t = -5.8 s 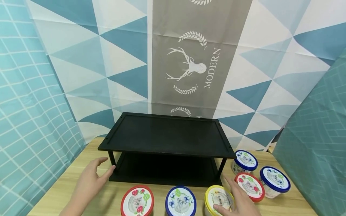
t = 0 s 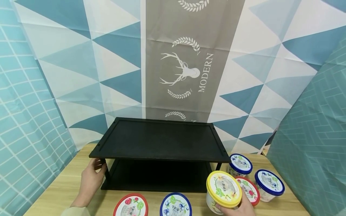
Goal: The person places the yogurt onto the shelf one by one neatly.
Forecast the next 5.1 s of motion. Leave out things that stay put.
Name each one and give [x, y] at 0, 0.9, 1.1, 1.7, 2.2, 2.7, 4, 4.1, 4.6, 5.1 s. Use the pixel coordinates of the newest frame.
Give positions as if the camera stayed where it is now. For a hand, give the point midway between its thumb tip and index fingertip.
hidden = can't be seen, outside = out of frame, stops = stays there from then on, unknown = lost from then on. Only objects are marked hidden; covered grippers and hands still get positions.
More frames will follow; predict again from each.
yogurt cup with yellow lid: [223, 193] [226, 184] [226, 182] [225, 175] [225, 170] [224, 165] [220, 153] [220, 153] [219, 150] [217, 147]
right hand: [222, 196] [224, 186] [223, 183] [223, 176] [222, 170] [220, 164] [217, 152] [217, 151] [215, 149] [213, 145]

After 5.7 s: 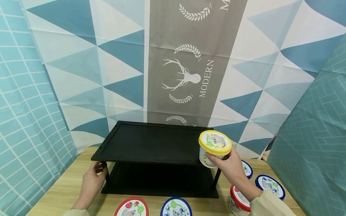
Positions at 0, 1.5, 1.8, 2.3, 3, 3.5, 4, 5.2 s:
yogurt cup with yellow lid: [215, 149] [206, 146] [204, 146] [202, 145] [197, 144] [193, 144] [190, 144] [185, 142]
right hand: [210, 147] [202, 144] [201, 144] [198, 144] [194, 143] [190, 143] [186, 144] [182, 142]

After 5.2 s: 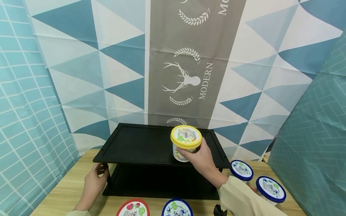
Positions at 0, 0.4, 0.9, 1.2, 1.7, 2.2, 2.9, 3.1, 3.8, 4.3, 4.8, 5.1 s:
yogurt cup with yellow lid: [185, 143] [184, 143] [181, 141] [179, 140] [176, 140] [172, 140] [168, 140] [166, 140] [162, 140] [159, 140] [156, 138] [154, 138]
right hand: [182, 143] [181, 142] [178, 141] [175, 139] [172, 139] [168, 139] [163, 139] [162, 139] [158, 140] [155, 139] [152, 138] [150, 137]

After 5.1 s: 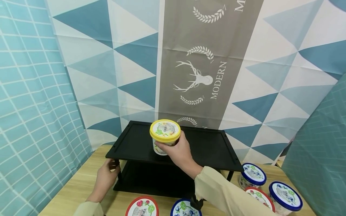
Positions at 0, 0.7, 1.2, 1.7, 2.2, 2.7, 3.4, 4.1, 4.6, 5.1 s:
yogurt cup with yellow lid: [165, 137] [160, 137] [157, 137] [154, 137] [152, 136] [150, 137] [149, 136] [146, 135] [143, 135] [140, 135]
right hand: [161, 136] [156, 137] [153, 136] [150, 136] [147, 135] [146, 135] [145, 134] [141, 133] [138, 133] [135, 132]

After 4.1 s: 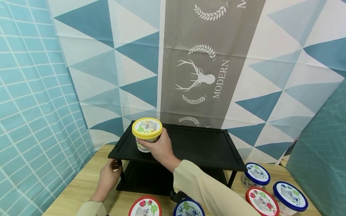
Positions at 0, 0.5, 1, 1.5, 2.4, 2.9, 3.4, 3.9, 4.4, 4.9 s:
yogurt cup with yellow lid: [148, 135] [144, 136] [141, 135] [140, 136] stops
right hand: [142, 133] [139, 133] [136, 133] [134, 134] [133, 135] [134, 135] [132, 136] [141, 139] [152, 142] [167, 144]

